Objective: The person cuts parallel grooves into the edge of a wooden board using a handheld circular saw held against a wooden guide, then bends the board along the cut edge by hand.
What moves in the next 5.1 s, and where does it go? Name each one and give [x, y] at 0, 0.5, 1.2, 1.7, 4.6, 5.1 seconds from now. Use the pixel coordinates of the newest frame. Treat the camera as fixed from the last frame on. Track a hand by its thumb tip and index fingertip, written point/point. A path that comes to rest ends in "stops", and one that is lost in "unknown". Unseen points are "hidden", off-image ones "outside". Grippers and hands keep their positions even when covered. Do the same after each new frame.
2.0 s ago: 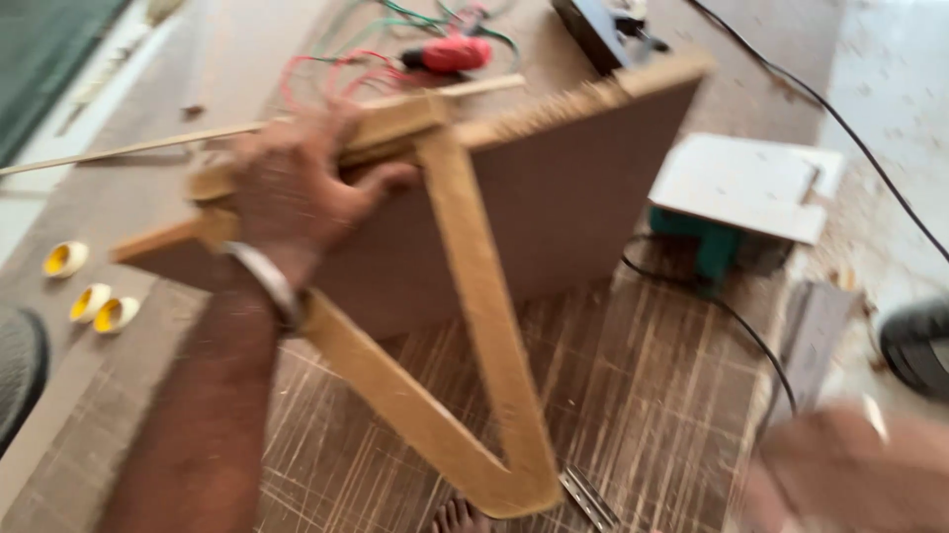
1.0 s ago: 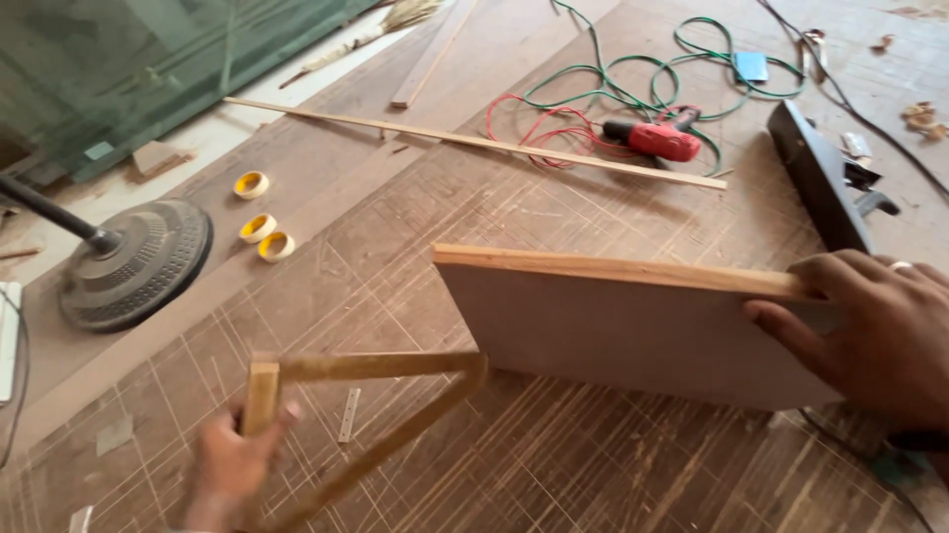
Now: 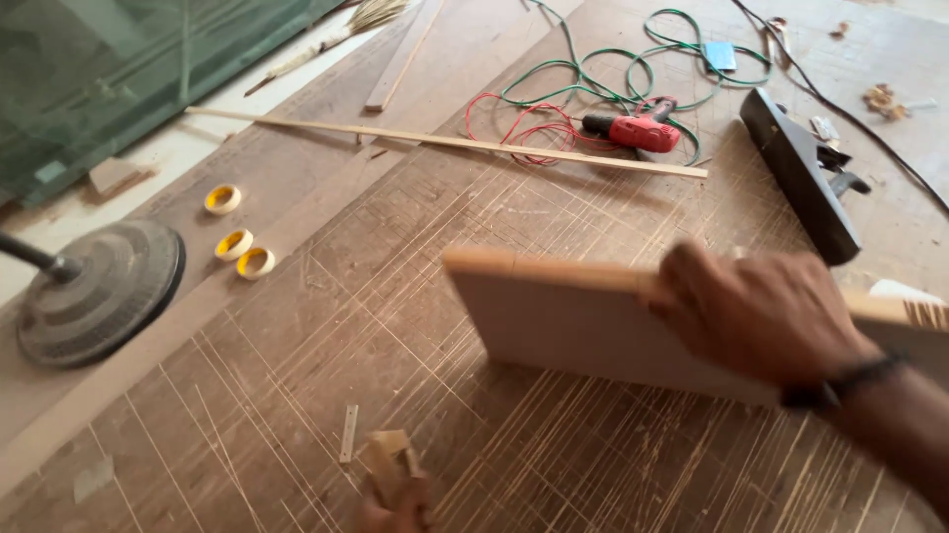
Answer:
grey laminated board with grooved wooden edge: [652, 338] [722, 313] [677, 295] [637, 285] [650, 353] [762, 268]
wooden triangle square: [418, 435] [461, 427] [474, 388] hidden [394, 401] [447, 242]
right hand: [655, 297]/[686, 283] [702, 164]/[748, 135] [763, 147]/[749, 162] [768, 168]/[748, 176] unknown

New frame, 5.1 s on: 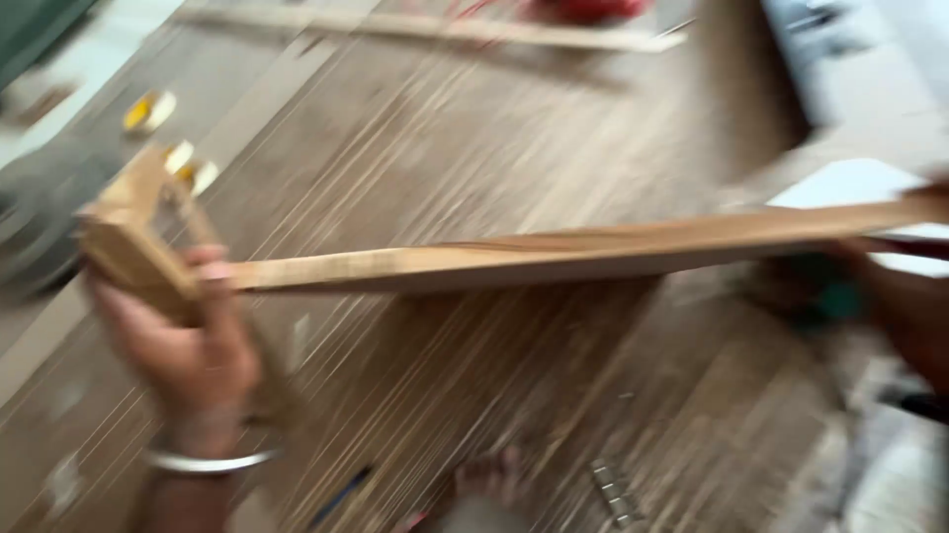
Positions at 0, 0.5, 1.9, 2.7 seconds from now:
grey laminated board with grooved wooden edge: [564, 259] [573, 245] [591, 229] [576, 238]
wooden triangle square: [171, 266] [229, 244] [491, 138] [504, 130]
left hand: [213, 262]/[109, 234] [275, 234]/[222, 198] [582, 223]/[546, 145] [570, 228]/[546, 153]
right hand: [818, 245]/[912, 188] [774, 180]/[849, 132] [754, 165]/[845, 112] [773, 160]/[842, 117]

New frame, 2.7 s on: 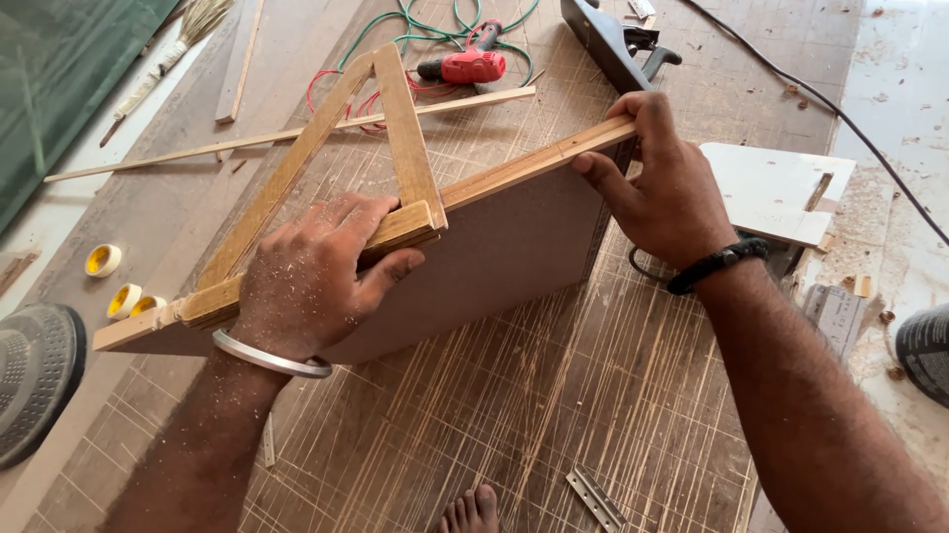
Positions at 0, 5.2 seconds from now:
grey laminated board with grooved wooden edge: [433, 269] [446, 311]
wooden triangle square: [334, 192] [277, 398]
left hand: [420, 263]/[385, 201] [233, 370]/[251, 369]

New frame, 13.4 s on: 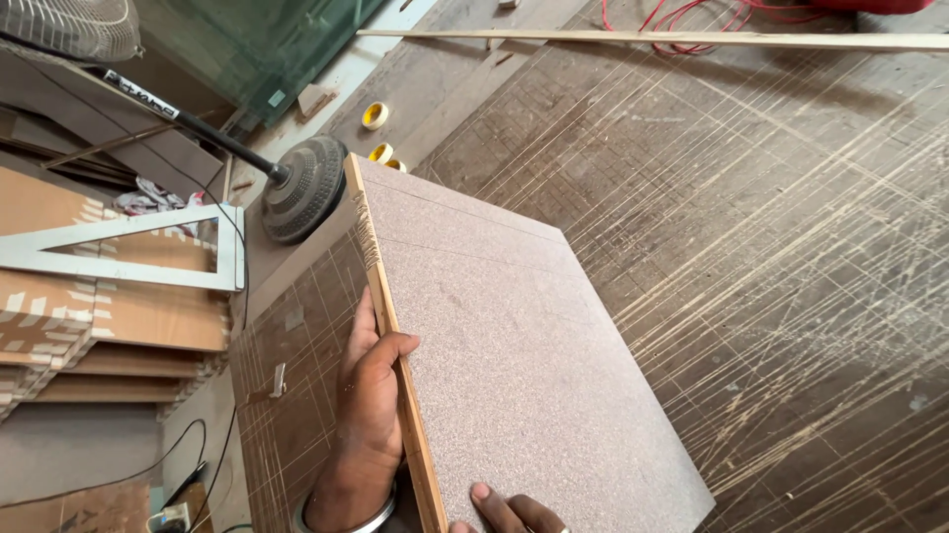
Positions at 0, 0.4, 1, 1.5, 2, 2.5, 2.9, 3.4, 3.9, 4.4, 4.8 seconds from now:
grey laminated board with grooved wooden edge: [512, 363] [507, 363] [488, 366] [478, 370] [474, 368] [474, 368] [471, 371] [466, 367] [575, 393] [595, 375] [691, 294]
left hand: [407, 341]/[387, 282] [413, 339]/[386, 276] [404, 338]/[385, 272] [402, 338]/[380, 273] [402, 333]/[376, 274] [403, 330]/[377, 273] [401, 331]/[377, 268] [436, 314]/[367, 248] [542, 264]/[441, 204] [600, 242]/[481, 172] [751, 501]/[687, 368]

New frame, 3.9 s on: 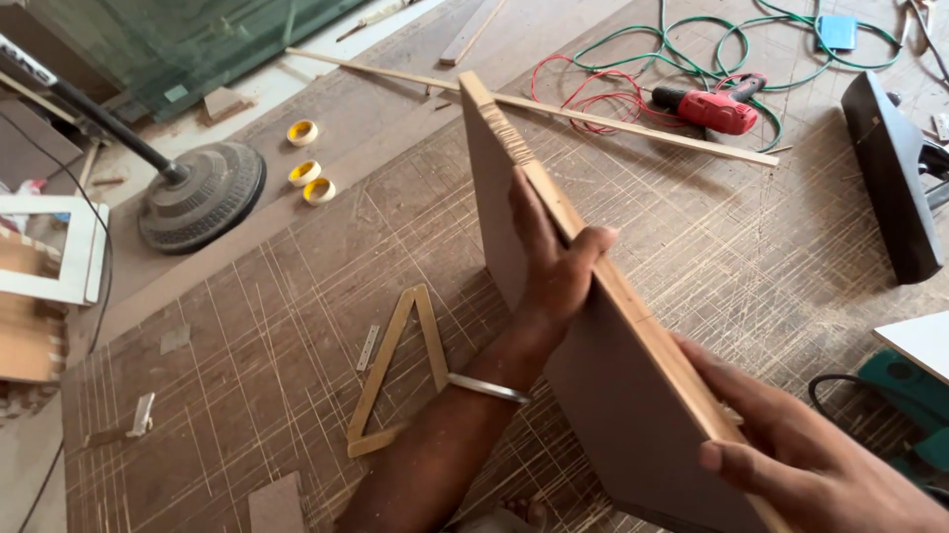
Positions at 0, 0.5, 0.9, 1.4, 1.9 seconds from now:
grey laminated board with grooved wooden edge: [601, 348] [612, 338] [664, 298] [660, 286] [653, 267]
left hand: [606, 232]/[510, 173] [658, 221]/[563, 152] [702, 455]/[648, 361] [687, 522]/[643, 419] [688, 524]/[642, 411]
right hand: [717, 429]/[708, 362] [769, 424]/[763, 344] [909, 384]/[900, 317] [927, 360]/[886, 311] [916, 327]/[849, 311]

